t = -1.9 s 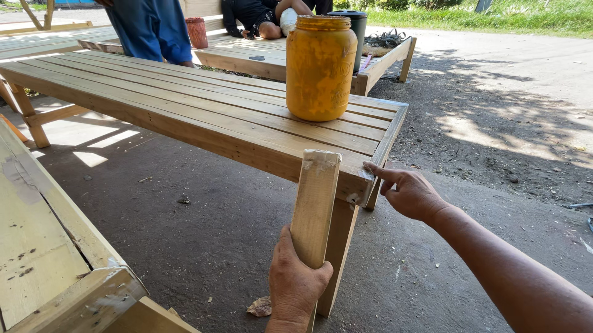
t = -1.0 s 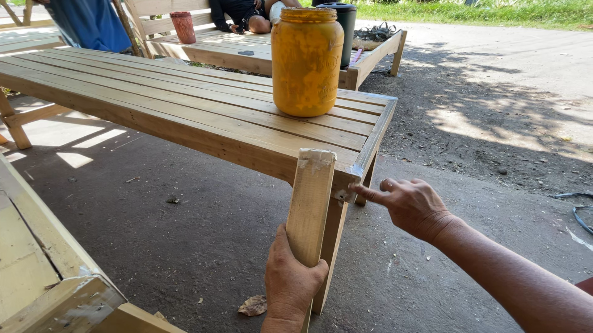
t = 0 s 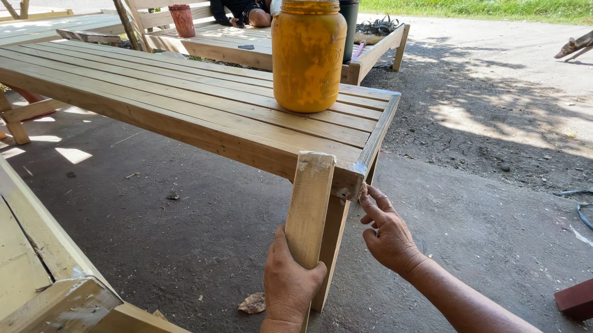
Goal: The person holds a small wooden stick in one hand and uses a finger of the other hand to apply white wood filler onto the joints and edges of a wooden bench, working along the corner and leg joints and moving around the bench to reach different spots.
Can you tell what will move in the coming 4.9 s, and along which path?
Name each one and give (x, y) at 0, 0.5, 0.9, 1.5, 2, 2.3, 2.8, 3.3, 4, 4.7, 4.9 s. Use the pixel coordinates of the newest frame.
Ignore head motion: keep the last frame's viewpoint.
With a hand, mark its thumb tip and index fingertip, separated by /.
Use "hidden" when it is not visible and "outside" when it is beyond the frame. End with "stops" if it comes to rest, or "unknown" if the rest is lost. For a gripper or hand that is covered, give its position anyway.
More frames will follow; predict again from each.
flat wooden stick with filler on its tip: (305, 228) (302, 239) (298, 243) (289, 247) (294, 251) (288, 247) (288, 242) stops
left hand: (321, 267)/(281, 225) (308, 279)/(275, 231) (302, 286)/(272, 238) (290, 291)/(262, 242) (294, 293)/(267, 249) (290, 294)/(260, 249) (293, 288)/(262, 243) (294, 282)/(258, 242) stops
right hand: (374, 231)/(357, 184) (370, 196)/(339, 178) (358, 184)/(328, 184) (343, 177)/(315, 174) (338, 185)/(312, 179) (380, 185)/(353, 172) (377, 211)/(356, 194) (378, 221)/(356, 190) (380, 216)/(348, 188) (376, 216)/(343, 192) (379, 216)/(348, 197)

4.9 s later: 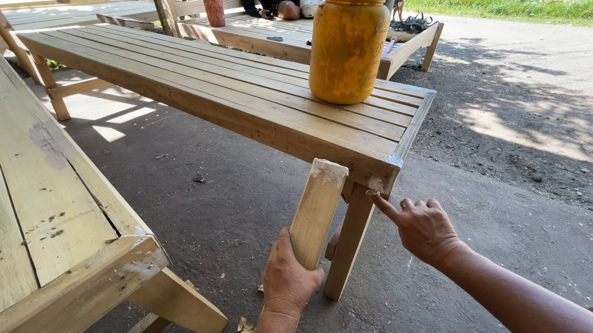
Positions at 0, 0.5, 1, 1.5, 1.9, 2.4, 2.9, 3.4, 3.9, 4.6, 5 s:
flat wooden stick with filler on its tip: (310, 230) (310, 229) (308, 228) (306, 233) (305, 241) (302, 252) (299, 263) (301, 274) (290, 266) (294, 267) (291, 271)
left hand: (316, 270)/(284, 228) (315, 270)/(285, 229) (314, 268)/(282, 227) (312, 274)/(281, 231) (304, 283)/(279, 240) (295, 293)/(273, 251) (287, 305)/(272, 259) (286, 311)/(277, 266) (289, 302)/(267, 261) (300, 302)/(273, 267) (297, 309)/(267, 273)
right hand: (403, 214)/(373, 192) (405, 225)/(377, 181) (393, 217)/(355, 189) (382, 217)/(361, 184) (359, 211)/(328, 183) (361, 218)/(336, 188) (354, 223)/(328, 209) (365, 231)/(343, 229) (365, 261)/(345, 244) (358, 294)/(331, 280) (369, 289)/(334, 278)

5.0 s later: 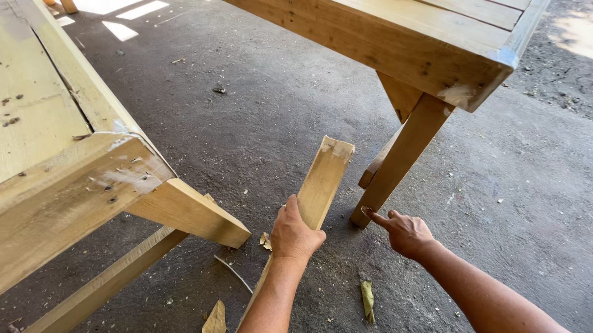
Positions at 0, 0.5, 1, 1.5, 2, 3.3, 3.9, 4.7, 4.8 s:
flat wooden stick with filler on its tip: (316, 196) (315, 197) (310, 198) (306, 199) (305, 197) (298, 198) (302, 194) (309, 194) (308, 195)
left hand: (319, 232)/(291, 195) (320, 232)/(292, 196) (315, 234)/(286, 198) (312, 236)/(283, 200) (313, 233)/(282, 199) (308, 235)/(277, 203) (312, 231)/(282, 201) (319, 230)/(289, 200) (317, 233)/(287, 202)
right hand: (395, 222)/(360, 207) (392, 231)/(363, 210) (385, 232)/(359, 212) (380, 233)/(356, 218) (377, 234)/(359, 220) (384, 242)/(359, 222) (385, 237)/(359, 223) (387, 232)/(364, 212) (385, 233)/(359, 215)

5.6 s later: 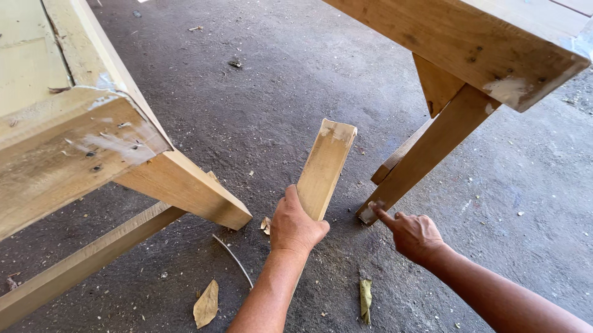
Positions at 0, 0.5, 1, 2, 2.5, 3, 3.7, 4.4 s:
flat wooden stick with filler on its tip: (317, 185) (308, 190) (321, 184) (311, 190) (333, 182) (341, 182) (337, 173) (340, 169)
left hand: (323, 223)/(296, 192) (315, 228)/(285, 190) (327, 222)/(300, 189) (316, 226)/(291, 195) (340, 219)/(314, 189) (355, 219)/(324, 193) (354, 212)/(322, 184) (360, 207)/(326, 181)
right hand: (399, 226)/(374, 203) (388, 234)/(363, 220) (405, 223)/(380, 197) (391, 236)/(368, 215) (420, 202)/(398, 162) (426, 147)/(415, 105) (419, 165)/(409, 121) (426, 154)/(406, 120)

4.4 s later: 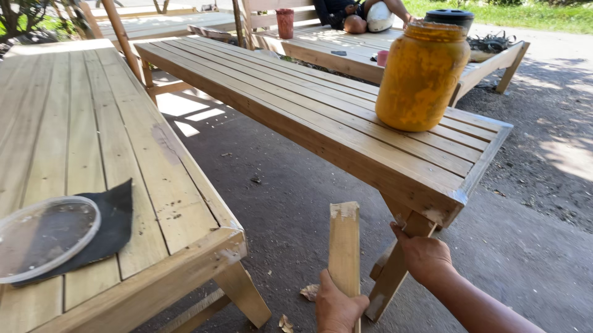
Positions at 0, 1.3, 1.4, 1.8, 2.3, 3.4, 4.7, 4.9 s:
flat wooden stick with filler on its tip: (344, 265) (330, 232) (335, 228) (351, 225) (356, 228) (374, 252) (432, 284) (434, 274)
left hand: (364, 301)/(333, 277) (345, 247)/(317, 230) (350, 250)/(323, 227) (354, 263)/(329, 217) (346, 272)/(332, 219) (350, 282)/(351, 234) (411, 315)/(402, 257) (427, 307)/(400, 254)
right hand: (414, 251)/(394, 222) (361, 195)/(358, 180) (370, 191)/(366, 176) (406, 193)/(396, 177) (426, 216)/(415, 190) (446, 255)/(431, 214) (516, 234)/(515, 211) (510, 237)/(505, 216)

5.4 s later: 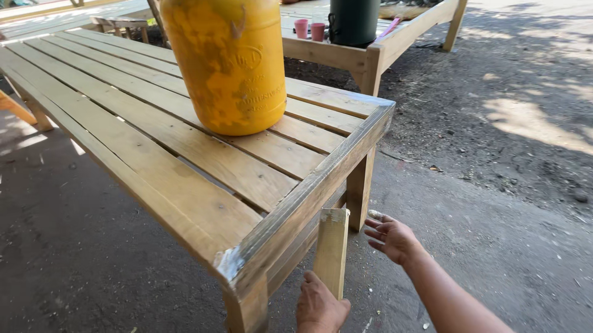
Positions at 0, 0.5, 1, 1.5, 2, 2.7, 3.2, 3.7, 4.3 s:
flat wooden stick with filler on its tip: (330, 270) (320, 256) (318, 259) (320, 258) (315, 258) stops
left hand: (345, 300)/(309, 277) (339, 281)/(300, 262) (339, 285)/(298, 267) (340, 284)/(294, 262) (334, 288)/(291, 263) stops
right hand: (374, 224)/(367, 210) (343, 210)/(343, 199) (354, 204)/(345, 196) (346, 216)/(347, 206) (345, 203)/(341, 198) (341, 201)/(341, 201) (351, 206)/(347, 202) (349, 211)/(348, 208) (354, 201)/(348, 184)

